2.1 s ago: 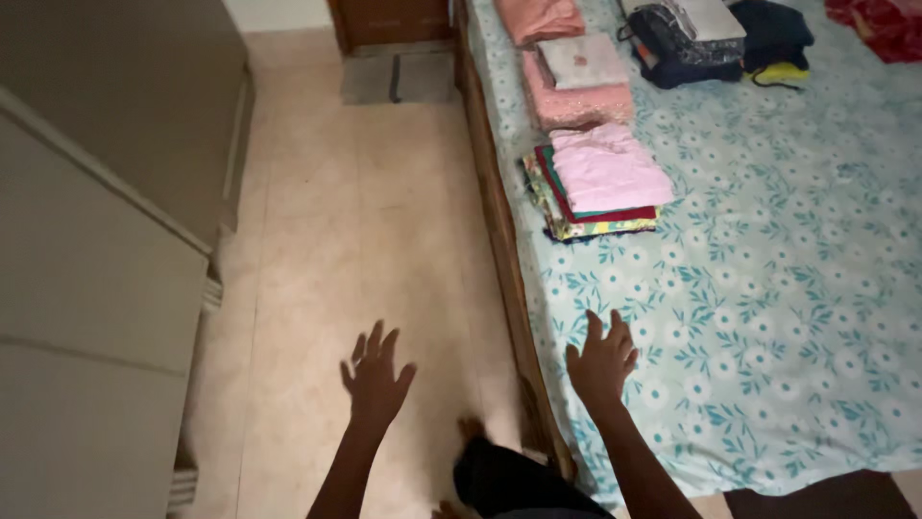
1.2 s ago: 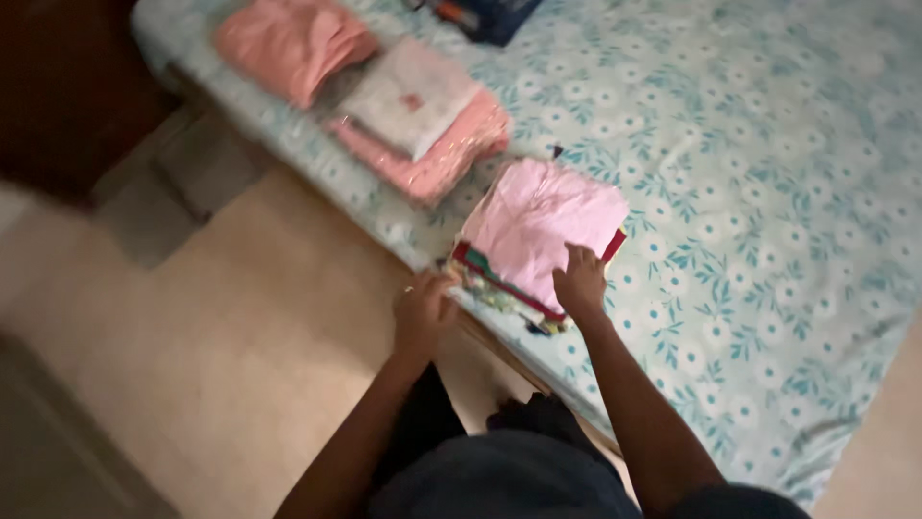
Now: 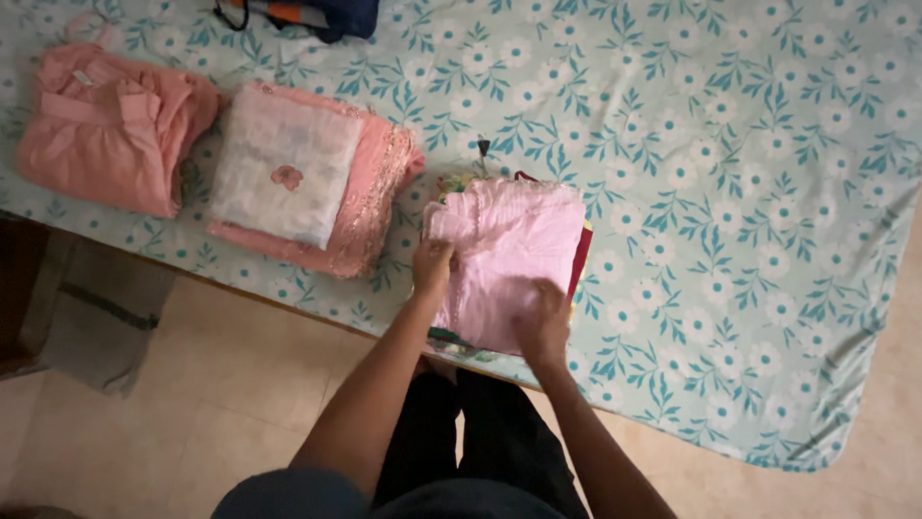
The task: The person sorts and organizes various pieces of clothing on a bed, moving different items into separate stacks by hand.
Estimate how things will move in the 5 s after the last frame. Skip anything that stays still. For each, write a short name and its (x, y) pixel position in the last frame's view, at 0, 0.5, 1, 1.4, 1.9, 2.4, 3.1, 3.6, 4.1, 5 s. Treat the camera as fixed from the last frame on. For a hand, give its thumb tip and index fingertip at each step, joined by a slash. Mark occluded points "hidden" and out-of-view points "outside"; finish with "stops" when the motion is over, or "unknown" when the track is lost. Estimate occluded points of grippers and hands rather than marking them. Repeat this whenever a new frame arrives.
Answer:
light pink folded garment: (504, 259) (517, 264) (477, 254) (409, 250) (607, 304) (723, 296) (731, 305) (685, 310) stops
teal folded garment: (542, 297) (542, 297) (542, 297) (542, 297) (542, 297) (542, 297) (542, 297) (542, 297) (591, 211) (498, 289)
dark red folded garment: (579, 262) (579, 262) (579, 262) (579, 262) (579, 262) (579, 262) (579, 262) (579, 262) (579, 262) (464, 262)
left hand: (452, 243)/(450, 244) (514, 307)/(518, 260) (434, 268)/(441, 244) (381, 264)/(381, 247) (543, 293)/(555, 280) (653, 318)/(664, 284) (660, 324)/(673, 309) (502, 323)/(499, 308) (465, 322)/(443, 318) (489, 292)/(490, 289)
right hand: (519, 316)/(536, 280) (551, 293)/(554, 284) (495, 270)/(504, 236) (431, 276)/(433, 225) (647, 324)/(663, 274) (713, 330)/(743, 309) (668, 303)/(701, 283) (523, 325)/(524, 265) (660, 215)/(654, 207) (510, 302)/(527, 260)

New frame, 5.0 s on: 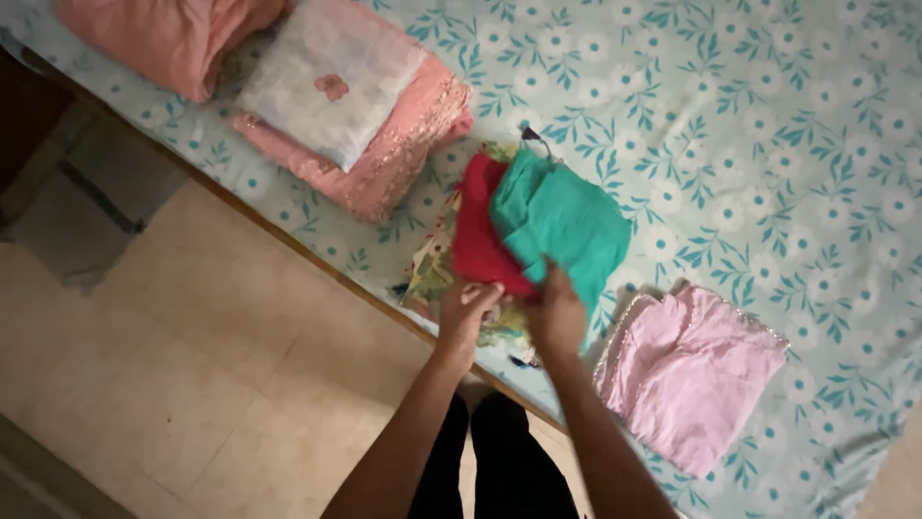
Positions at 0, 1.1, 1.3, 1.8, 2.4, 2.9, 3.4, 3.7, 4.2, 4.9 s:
teal folded garment: (565, 228) (692, 247) (718, 263) (712, 282) (827, 144) (743, 251) stops
dark red folded garment: (483, 231) (660, 265) (668, 267) (664, 275) (762, 191) (647, 233) stops
green and yellow floral garment: (439, 274) (532, 247) (522, 249) (543, 255) (514, 239) (514, 263) (579, 264) (589, 270) (617, 304) (700, 350)
left hand: (493, 280)/(493, 279) (488, 252)/(473, 229) (577, 298)/(572, 251) (553, 264)/(542, 244) (447, 254)/(434, 254) (471, 255)/(461, 243) (486, 261)/(445, 236) (466, 250)/(451, 236) (655, 379)/(659, 355) (559, 319)/(556, 274)
right hand: (511, 301)/(547, 261) (687, 293)/(717, 283) (682, 302)/(706, 301) (673, 309)/(691, 306) (834, 218)/(835, 194) (584, 301)/(623, 276) (651, 317)/(659, 298) (664, 321)/(672, 295) (661, 325)/(664, 321) (737, 373)/(749, 381)

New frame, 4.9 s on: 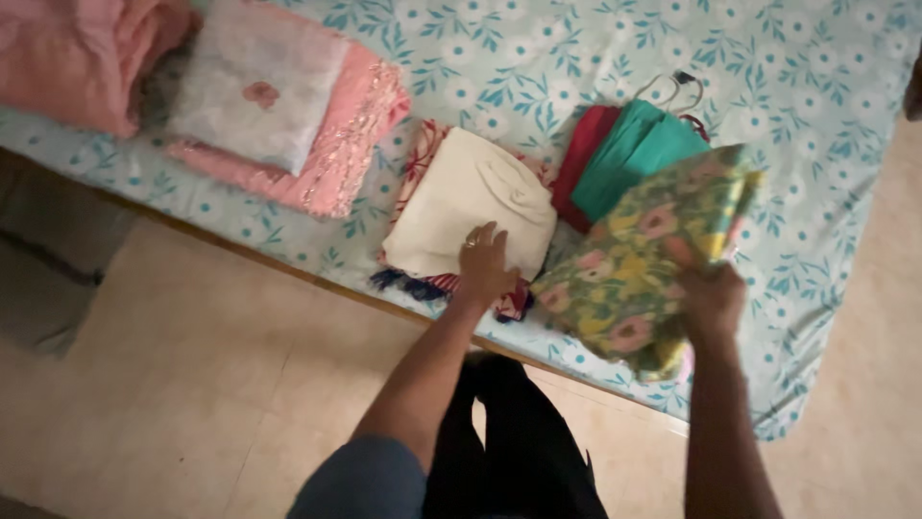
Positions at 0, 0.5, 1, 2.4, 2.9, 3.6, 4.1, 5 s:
green and yellow floral garment: (648, 259) (636, 272) (626, 276) (624, 272) (623, 267) (621, 248) (629, 251) (527, 160)
plain cream folded garment: (468, 205) (465, 203) (467, 212) (356, 170) (397, 158) (460, 199) (461, 214) (444, 244)
left hand: (518, 271)/(502, 230) (513, 248)/(502, 219) (421, 229)/(405, 208) (350, 176)/(336, 163) (372, 176)/(381, 169) (487, 227)/(434, 237) (455, 253)/(413, 263) (418, 258)/(423, 256)
right hand: (686, 271)/(700, 274) (656, 309)/(661, 298) (645, 302)/(648, 294) (645, 297)/(652, 291) (645, 288)/(653, 280) (646, 277)/(654, 266) (652, 270)/(661, 258) (508, 218)/(494, 188)

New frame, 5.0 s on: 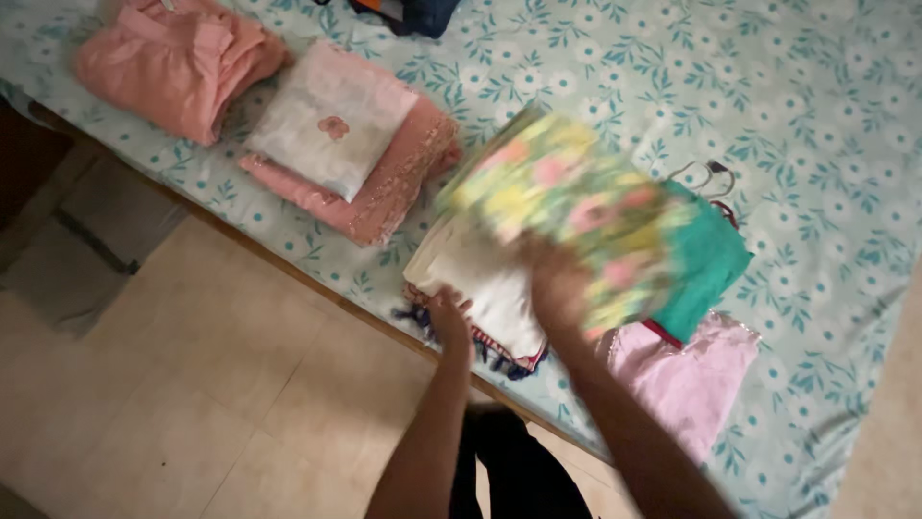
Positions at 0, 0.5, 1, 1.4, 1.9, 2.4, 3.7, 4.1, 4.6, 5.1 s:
teal folded garment: (702, 257) (702, 257) (702, 257) (702, 257) (702, 257) (702, 257) (526, 253) (521, 253) (437, 218) (437, 218)
dark red folded garment: (661, 332) (661, 332) (661, 332) (661, 332) (661, 332) (661, 332) (449, 220) (456, 224) stops
green and yellow floral garment: (569, 216) (506, 254) (492, 264) (485, 265) (472, 275) (390, 246) stops
left hand: (445, 289)/(450, 289) (451, 287)/(428, 276) (527, 253)/(528, 213) (523, 253)/(519, 217) (524, 248)/(518, 214) (538, 252)/(533, 213) (457, 269)/(435, 222) (448, 253)/(440, 218) (517, 254)/(524, 221) (524, 264)/(532, 231)
right hand: (541, 266)/(533, 236) (510, 296)/(531, 256) (527, 262)/(549, 232) (605, 245)/(594, 255) (598, 254)/(594, 252) (641, 298)/(666, 284) (456, 306)/(470, 262) (508, 258)/(521, 223) (516, 257)/(534, 229) (574, 296)/(596, 272)

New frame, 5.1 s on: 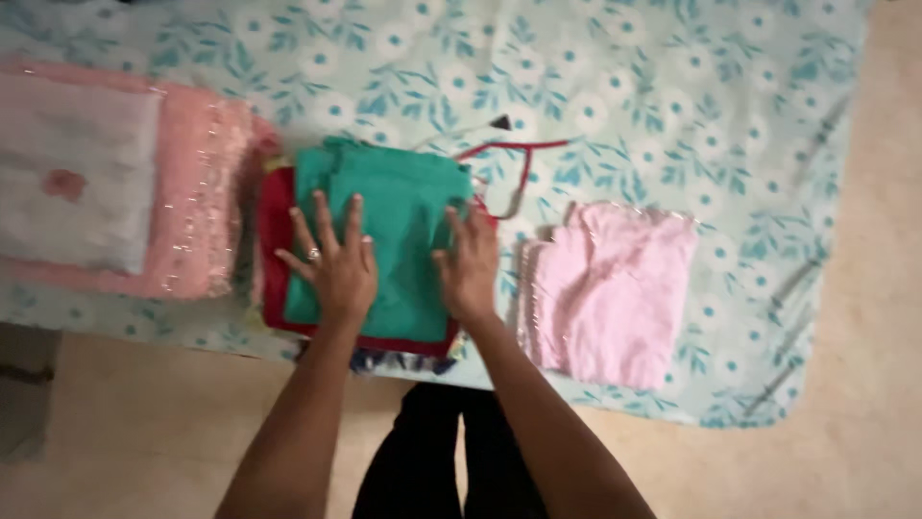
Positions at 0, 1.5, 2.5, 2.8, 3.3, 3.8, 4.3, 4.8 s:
light pink folded garment: (609, 293) (588, 271) (365, 256) (349, 257) (305, 256) stops
left hand: (367, 240)/(356, 200) (548, 313)/(531, 291) (308, 325)/(313, 277) (281, 337)/(278, 289) (17, 329)/outside outside outside outside
right hand: (437, 254)/(453, 213) (618, 316)/(678, 275) (342, 321)/(355, 265) (319, 315)/(363, 263) (91, 302)/(99, 233) outside outside outside/(6, 114)

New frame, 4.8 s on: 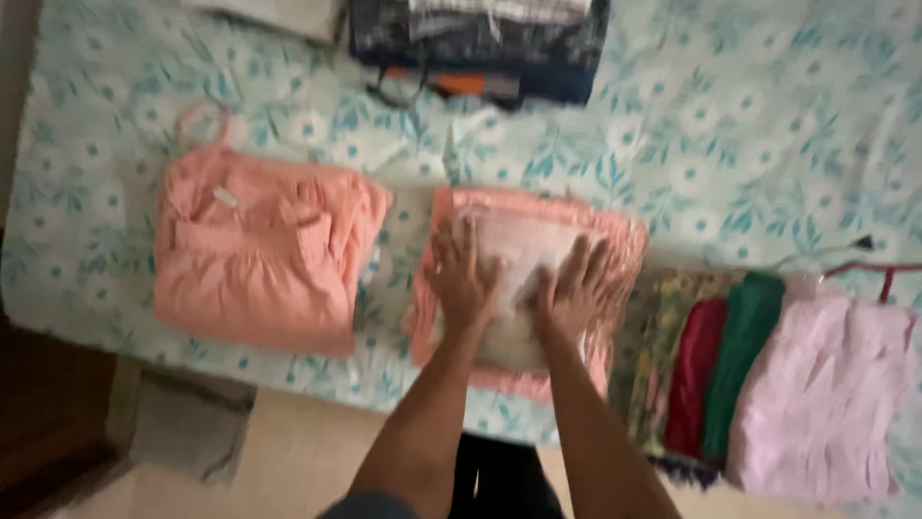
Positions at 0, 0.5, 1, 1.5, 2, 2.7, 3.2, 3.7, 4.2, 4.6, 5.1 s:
white cloth with pink flower: (519, 288) (519, 288) (522, 290) (530, 295) (323, 300) (210, 269) (217, 254) stops
left hand: (503, 267)/(467, 229) (487, 313)/(455, 268) (452, 336)/(429, 333) (481, 359)/(468, 311) (227, 386)/(247, 321) (196, 270)/(186, 233) (217, 264)/(215, 228) (213, 263)/(209, 227) (447, 306)/(457, 263) (478, 279)/(472, 233) (482, 298)/(479, 254)
right hand: (545, 269)/(586, 238) (538, 303)/(584, 267) (563, 341)/(580, 330) (579, 348)/(585, 327) (375, 343)/(369, 321) (198, 290)/(206, 249) (218, 268)/(236, 228) (208, 261)/(230, 223) (470, 291)/(504, 263) (506, 302)/(543, 275) (681, 362)/(757, 374)

